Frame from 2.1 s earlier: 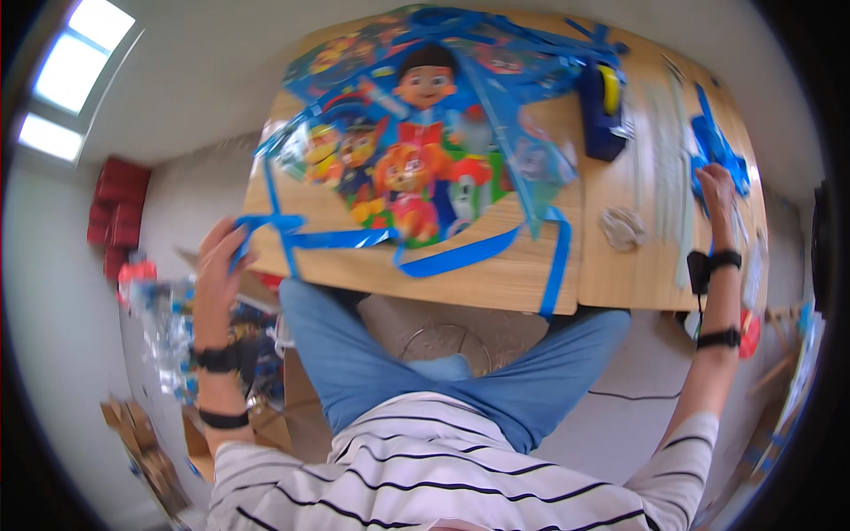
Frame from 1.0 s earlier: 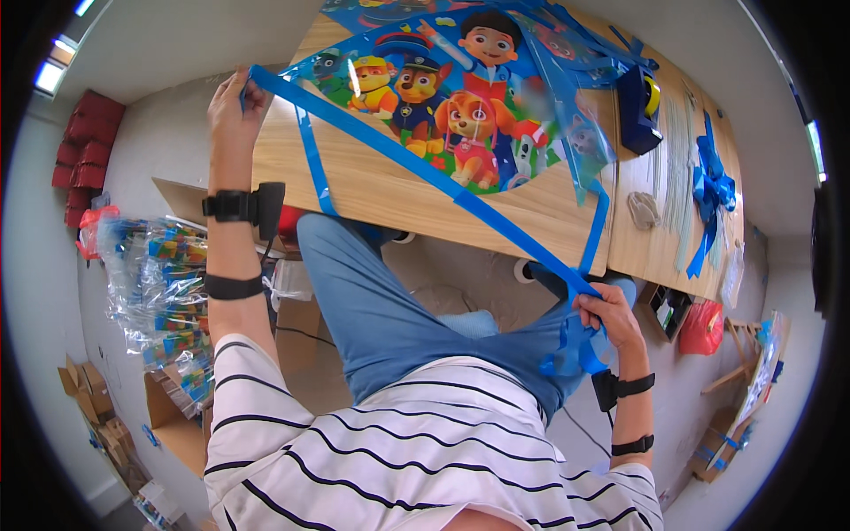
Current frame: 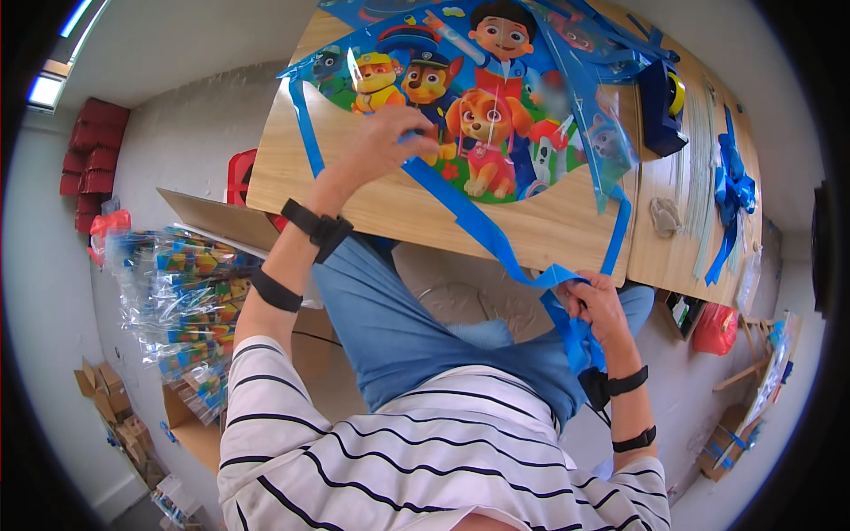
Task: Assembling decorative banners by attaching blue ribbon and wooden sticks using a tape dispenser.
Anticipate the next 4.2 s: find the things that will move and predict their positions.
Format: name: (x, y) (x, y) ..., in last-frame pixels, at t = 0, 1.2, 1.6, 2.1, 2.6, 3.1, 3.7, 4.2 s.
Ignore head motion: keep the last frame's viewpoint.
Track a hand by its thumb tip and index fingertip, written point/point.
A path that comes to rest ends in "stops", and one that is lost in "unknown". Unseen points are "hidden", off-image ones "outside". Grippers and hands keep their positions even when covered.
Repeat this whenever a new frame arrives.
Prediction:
blue ribbon strip: (478, 226) (398, 119) (410, 122) (407, 115) (407, 66) (387, 106) stops
blue ribbon strip: (575, 339) (589, 322) (583, 324) (583, 317) (514, 302) (508, 253) (481, 257) (465, 238)
left hand: (426, 148)/(425, 131) outside (425, 72)/(426, 43) (406, 133)/(407, 119) (450, 33)/(446, 15) (446, 202)/(441, 161) (468, 252)/(488, 243) (468, 233)/(475, 218)
right hand: (568, 283)/(562, 293) (616, 360)/(611, 372) (612, 358)/(609, 370) (600, 347)/(600, 360) (522, 356)/(535, 351) (523, 247)/(522, 240) (486, 275)/(484, 294) (498, 299)/(498, 285)

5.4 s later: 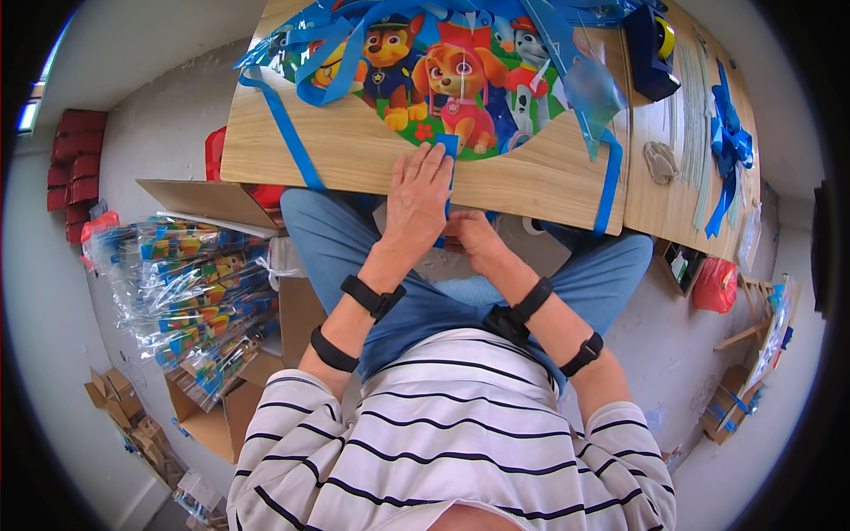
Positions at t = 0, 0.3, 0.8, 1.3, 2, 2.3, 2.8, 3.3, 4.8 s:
blue ribbon strip: (449, 179) (448, 157) (446, 153) (447, 151) (446, 149) (444, 150) (445, 150) (446, 148) (438, 165)
left hand: (445, 192)/(448, 158) (448, 191)/(447, 157) (451, 189)/(448, 156) (451, 190)/(449, 156) (454, 196)/(449, 157) (461, 202)/(450, 160) (461, 202)/(451, 159) (461, 204)/(451, 159) (447, 210)/(438, 168)
right hand: (435, 224)/(440, 226) (434, 224)/(437, 226) (434, 225)/(429, 224) (460, 230)/(464, 232) (449, 141)/(456, 134) (449, 139)/(456, 134) (450, 138)/(458, 134) (450, 140)/(456, 134) (666, 77)/(667, 78)

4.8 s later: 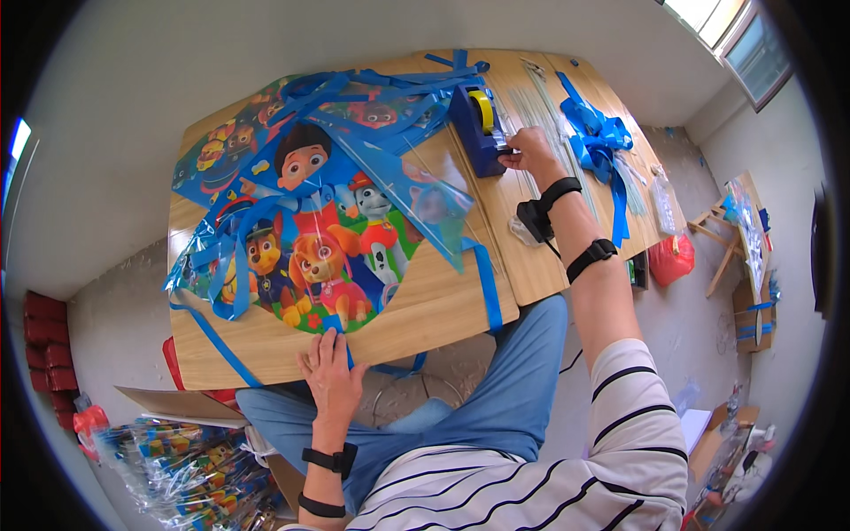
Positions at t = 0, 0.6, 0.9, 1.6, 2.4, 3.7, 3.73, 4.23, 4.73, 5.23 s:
right hand: (504, 138)/(507, 137) (502, 136)/(507, 135) (508, 148)/(510, 147) (509, 159)/(508, 162) (501, 160)/(503, 163) (504, 151)/(507, 158) (495, 152)/(498, 159) (510, 165)/(505, 164) (512, 158)/(507, 160) (507, 168)/(503, 169)

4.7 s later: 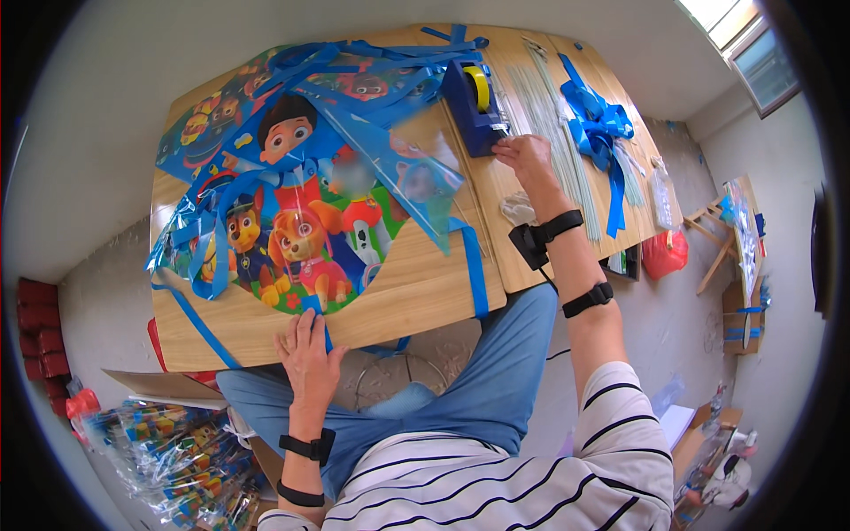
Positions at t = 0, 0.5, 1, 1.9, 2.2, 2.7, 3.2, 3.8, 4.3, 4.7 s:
blue ribbon strip: (317, 315) (317, 314) (315, 307) (319, 302) (319, 302) (319, 302) (316, 304) (348, 360) (335, 332) (326, 311)
piece of clear tape: hidden (503, 136) (404, 183) (331, 285) (330, 284) (330, 285) (326, 289) hidden hidden hidden
left hand: (342, 352)/(319, 321) (341, 352)/(318, 322) (344, 349)/(320, 318) (353, 344)/(326, 314) (354, 345)/(327, 315) (354, 345)/(327, 313) (354, 345)/(327, 313) (337, 331)/(315, 299) unknown
right hand: (509, 138)/(504, 140) (503, 148)/(499, 149) (403, 186)/(403, 186) (330, 286)/(333, 283) (329, 283)/(332, 280) (329, 280)/(335, 276) (327, 277)/(330, 270) (326, 277)/(329, 270) (319, 282)/(332, 283) (326, 264)/(336, 269)

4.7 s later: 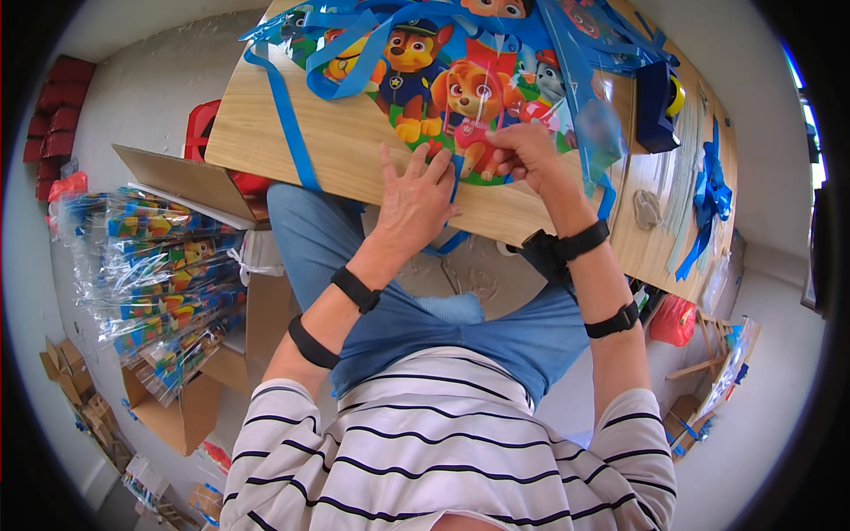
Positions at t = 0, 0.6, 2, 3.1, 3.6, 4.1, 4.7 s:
blue ribbon strip: (371, 56) (371, 56) (514, 278) (491, 256) (473, 198) (468, 222) (449, 240)
blue ribbon strip: (456, 179) (456, 177) (432, 174) stops
left hand: (453, 211)/(451, 164) (451, 210)/(451, 164) (478, 319)/(475, 311) (381, 164)/(377, 143) (482, 214)/(488, 168) (426, 190)/(431, 153) (446, 167)/(458, 151)
right hand: (483, 135)/(488, 146) (465, 152)/(477, 150) (498, 155)/(488, 163) (572, 336)/(576, 326) (467, 248)/(467, 219) (449, 244)/(443, 248) (434, 255)/(429, 258)

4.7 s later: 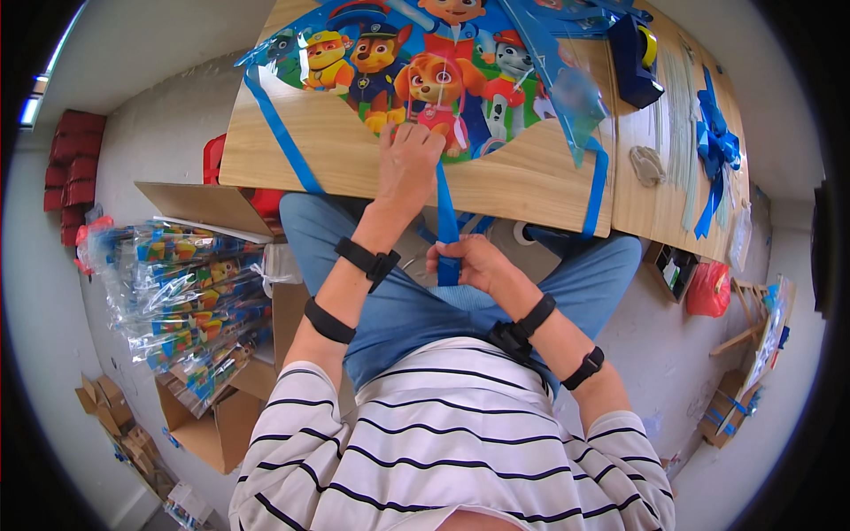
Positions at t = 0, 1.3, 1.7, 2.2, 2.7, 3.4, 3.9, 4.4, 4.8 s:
blue ribbon strip: (448, 226) (452, 161) (452, 163) (453, 163) (452, 164) (454, 157) (451, 157) (444, 161) (445, 164)
left hand: (432, 156)/(440, 140) (460, 223)/(460, 183) unknown
right hand: (437, 243)/(434, 248) (474, 151)/(479, 154) (465, 145)/(474, 145) (459, 146)/(472, 143) (456, 148)/(471, 143) (458, 141)/(472, 139) (458, 145)/(472, 140) (589, 100)/(597, 100) (656, 81)/(655, 83)

